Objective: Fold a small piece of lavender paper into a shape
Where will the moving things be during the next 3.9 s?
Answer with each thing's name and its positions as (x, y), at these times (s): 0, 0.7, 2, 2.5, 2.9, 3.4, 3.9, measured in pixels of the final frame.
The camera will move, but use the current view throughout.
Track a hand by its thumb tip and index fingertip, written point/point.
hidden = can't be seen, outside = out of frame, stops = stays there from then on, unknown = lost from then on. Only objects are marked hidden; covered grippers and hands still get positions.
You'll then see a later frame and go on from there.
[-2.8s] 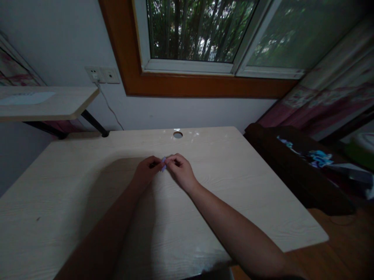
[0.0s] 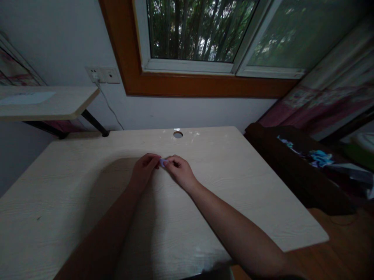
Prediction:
right hand: (165, 162)/(164, 165) (167, 165)/(165, 166) (167, 162)/(165, 165) (172, 158)/(172, 162) (168, 162)/(167, 163) (170, 162)/(167, 164) (166, 162)/(166, 163)

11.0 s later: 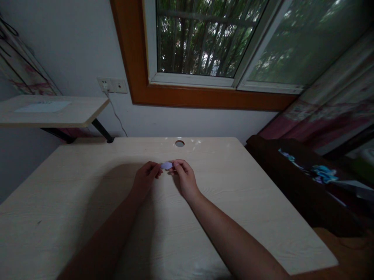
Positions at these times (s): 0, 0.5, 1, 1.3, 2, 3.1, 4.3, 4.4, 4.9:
left hand: (160, 166)/(160, 170) (160, 166)/(162, 171) (167, 172)/(164, 168) (169, 177)/(165, 164) (168, 176)/(165, 165) (163, 172)/(163, 164) stops
right hand: (175, 164)/(172, 163) (169, 168)/(169, 165) (170, 168)/(169, 167) (170, 168)/(169, 168) (169, 169)/(168, 170) (169, 169)/(167, 169) (170, 168)/(172, 164) (171, 168)/(174, 165) (171, 168)/(175, 166)

